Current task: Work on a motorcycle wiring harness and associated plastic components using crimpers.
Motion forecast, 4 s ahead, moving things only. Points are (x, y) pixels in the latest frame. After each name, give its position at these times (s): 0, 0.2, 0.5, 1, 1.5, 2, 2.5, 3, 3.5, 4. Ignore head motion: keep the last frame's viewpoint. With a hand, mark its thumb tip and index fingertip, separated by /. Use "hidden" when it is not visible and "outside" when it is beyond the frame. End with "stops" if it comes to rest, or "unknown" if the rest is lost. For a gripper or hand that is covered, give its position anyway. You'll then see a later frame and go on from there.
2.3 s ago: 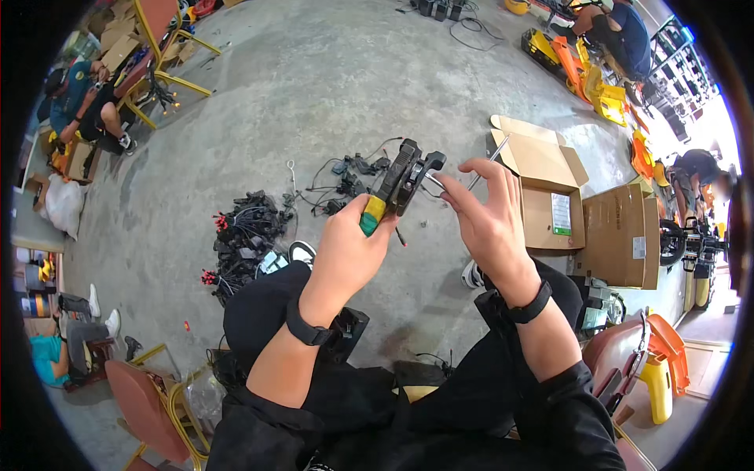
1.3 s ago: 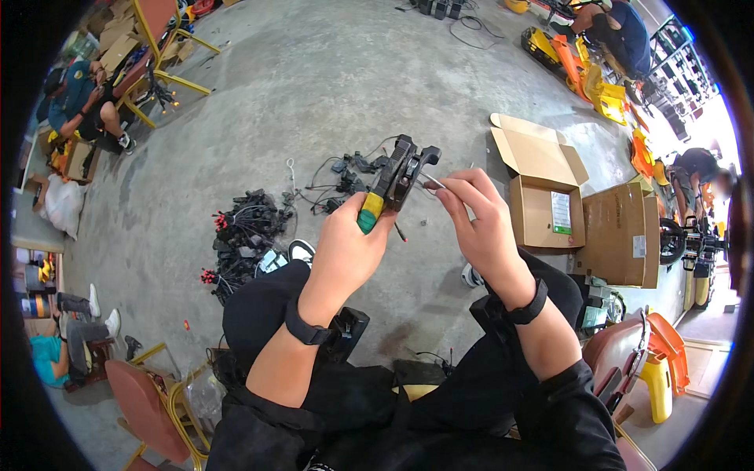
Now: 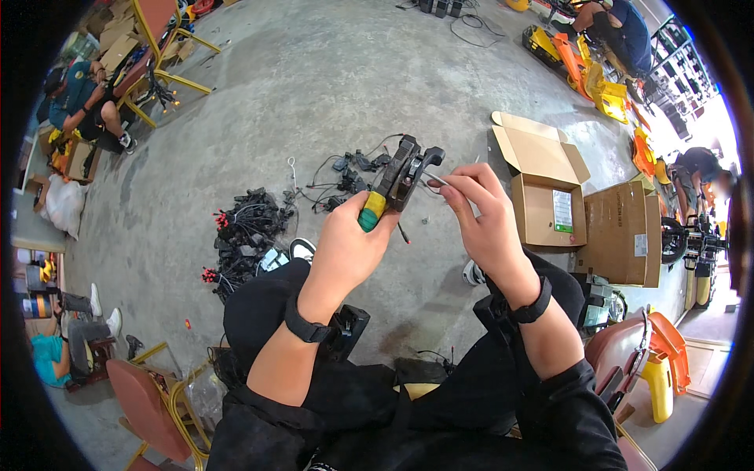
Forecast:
silver hex key: (454, 188) (475, 175) (446, 213) (454, 219) (456, 189) (470, 178) (453, 191) (449, 186) (445, 185) (476, 178)
right hand: (445, 193)/(442, 183) (453, 195)/(448, 178) (450, 190)/(435, 196) (467, 176)/(434, 197) (446, 193)/(443, 185) (452, 198)/(447, 179) (449, 185)/(437, 194) (449, 191)/(446, 183) (445, 191)/(436, 190) (451, 197)/(449, 180)

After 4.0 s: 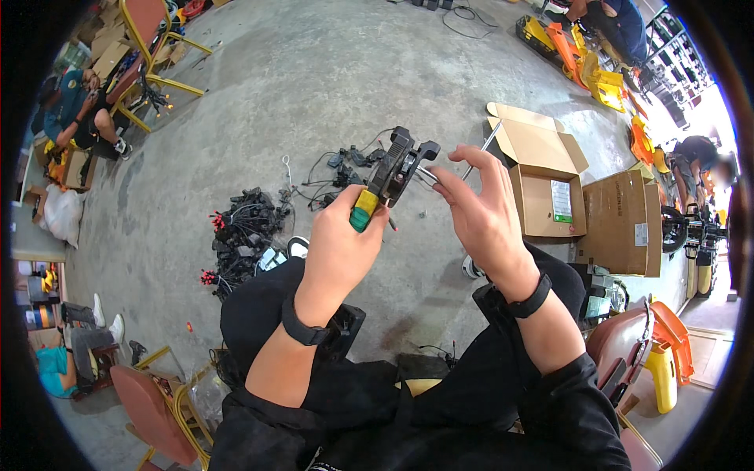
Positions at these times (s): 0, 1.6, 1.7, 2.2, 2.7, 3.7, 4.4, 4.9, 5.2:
silver hex key: (469, 171) (466, 171) (471, 172) (440, 215) (442, 179) (439, 182) (440, 185) (449, 215) (452, 224)
black plastic component with wire: (409, 162) (408, 164) (411, 165) (406, 165) (408, 161) (400, 158) (406, 164) (402, 176) (404, 178)
right hand: (444, 191)/(442, 173) (446, 196)/(440, 177) (453, 193)/(445, 175) (451, 178)/(429, 198) (443, 189)/(437, 184) (440, 178)/(422, 195) (438, 190)/(428, 190) (454, 174)/(429, 201) (454, 174)/(433, 198)

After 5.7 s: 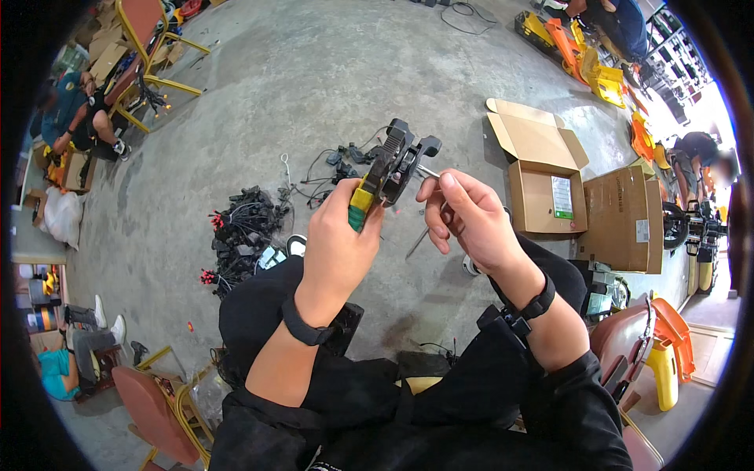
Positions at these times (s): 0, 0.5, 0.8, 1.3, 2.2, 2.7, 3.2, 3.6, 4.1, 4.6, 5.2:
green and yellow pliers: (362, 200) (364, 200) (366, 200) (377, 206) (385, 212) (386, 215) (387, 215) (391, 218) (367, 202) (374, 206) (373, 206)
silver hex key: (438, 214) (436, 182) (460, 174) (433, 216) (472, 182) (473, 190) (483, 186) (486, 186) (459, 181) (440, 181) (452, 184)
black plastic component with wire: (406, 159) (404, 159) (406, 160) (419, 170) (439, 186) (438, 187) (439, 192) (446, 194) (398, 161) (408, 170) (406, 171)
left hand: (375, 204)/(367, 190) (405, 206)/(376, 197) (400, 203)/(371, 197) (404, 211)/(373, 198) (397, 223)/(392, 188) (386, 228)/(385, 197) (387, 227)/(385, 197) (387, 233)/(389, 201) (384, 217)/(375, 200) (389, 223)/(382, 212) (385, 222)/(378, 205)
right hand: (449, 172)/(422, 199) (432, 191)/(426, 182) (438, 194)/(436, 177) (437, 187)/(419, 205) (444, 189)/(429, 174) (438, 193)/(423, 171) (433, 202)/(428, 179) (438, 204)/(432, 180) (454, 189)/(455, 187) (439, 188)/(443, 182) (440, 196)/(438, 177)

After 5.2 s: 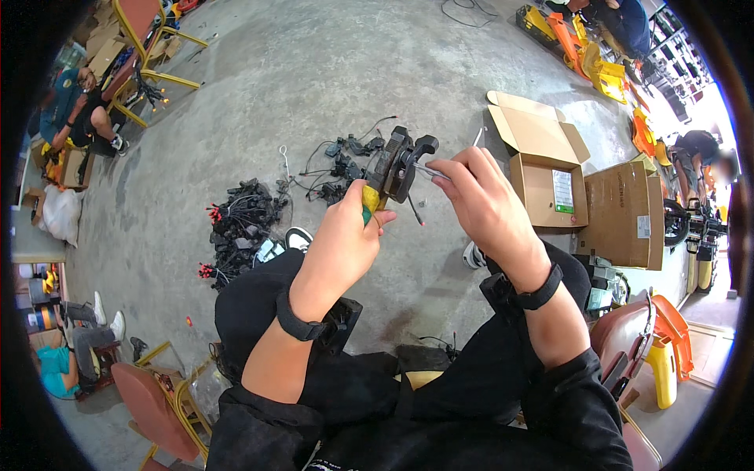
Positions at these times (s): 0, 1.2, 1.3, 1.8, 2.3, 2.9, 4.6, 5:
green and yellow pliers: (371, 198) (372, 198) (369, 198) (350, 194) (334, 199) (328, 214) (322, 370) (405, 319)
silver hex key: (452, 175) (437, 174) (435, 175) (416, 172) (482, 160) (520, 393) hidden hidden
black plastic component with wire: (405, 162) (406, 168) (402, 166) (383, 155) (361, 178) hidden hidden hidden
black plastic component with wire: hidden hidden hidden hidden hidden hidden (444, 347) (507, 312)
left hand: (384, 214)/(377, 197) (382, 213)/(372, 191) (383, 212)/(370, 194) (392, 178)/(375, 190) (359, 168)/(341, 188) (332, 227)/(322, 223) (330, 340)/(338, 321) (415, 322)/(413, 311)
right hand: (440, 188)/(438, 168) (440, 182)/(447, 185) (438, 184)/(438, 184) (422, 183)/(422, 177) (491, 177)/(480, 179) (547, 384)/(535, 380) (450, 351)/(452, 349) (513, 317)/(509, 315)

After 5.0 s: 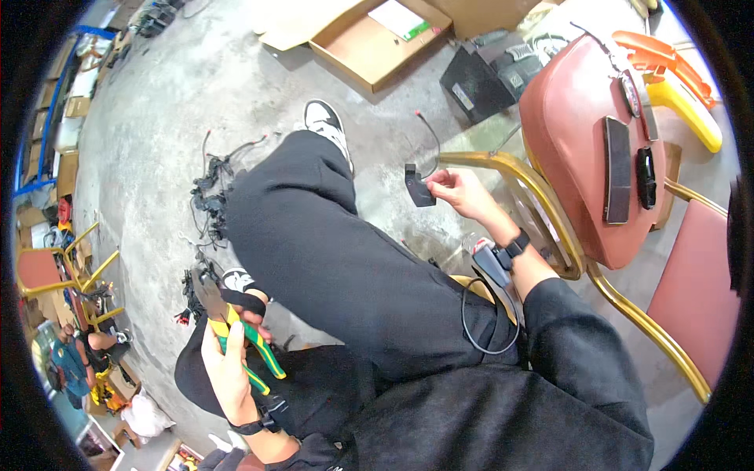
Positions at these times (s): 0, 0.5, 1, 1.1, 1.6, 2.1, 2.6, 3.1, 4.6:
green and yellow pliers: (229, 326) (240, 351) (207, 373) (205, 373) (235, 343) (245, 344) (250, 341) (258, 351) (232, 363)
silver hex key: hidden hidden (261, 337) (264, 341) (256, 349) hidden hidden hidden (224, 291)
black plastic component with wire: (419, 187) (275, 296) (238, 293) (243, 298) (235, 308) (233, 331) (241, 315) (250, 327) (212, 321)
left hand: (237, 322)/(239, 310) (248, 354)/(245, 334) (211, 376)/(191, 339) (214, 380)/(192, 342) (255, 351)/(239, 347) (256, 339)/(236, 343) (260, 339)/(238, 344) (271, 352)/(233, 336) (231, 372)/(236, 350)
right hand: (428, 188)/(427, 187) (282, 304)/(256, 285) (252, 303)/(217, 275) (251, 315)/(223, 277) (238, 344)/(213, 274) (237, 358)/(222, 312) (234, 354)/(223, 304) (253, 365)/(230, 316) (230, 305)/(227, 305)

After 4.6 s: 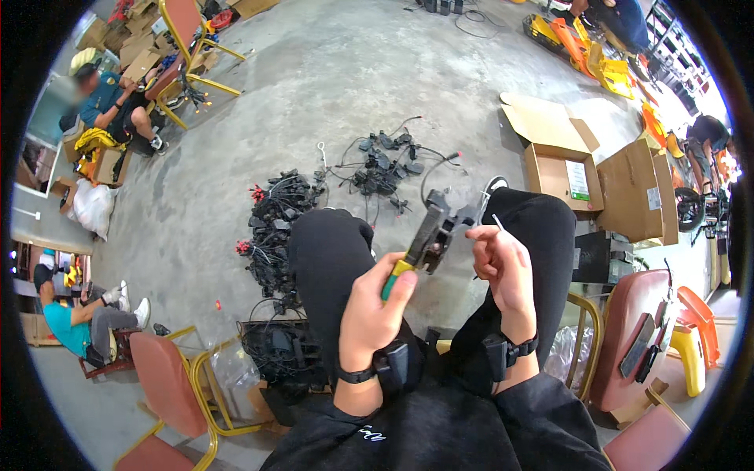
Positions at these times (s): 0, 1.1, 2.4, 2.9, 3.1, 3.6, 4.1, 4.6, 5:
green and yellow pliers: (404, 268) (408, 314) (375, 275) stops
silver hex key: (497, 226) hidden (440, 266) (451, 285) (454, 282) (445, 258) (448, 287) (440, 260) (449, 282)
black plastic component with wire: (445, 228) (472, 291) (415, 245) (418, 246) stops
left hand: (408, 273)/(412, 263) (397, 327)/(414, 274) (378, 275)/(377, 283) (389, 274)/(379, 274) (392, 274)/(381, 273) (387, 273)/(379, 277) stops
right hand: (495, 236)/(469, 233) (483, 320)/(447, 270) (447, 258)/(442, 287) (449, 251)/(453, 274) (452, 252)/(448, 280) (443, 259)/(436, 271) (451, 250)/(448, 269) (441, 260)/(434, 260) (448, 253)/(435, 275)

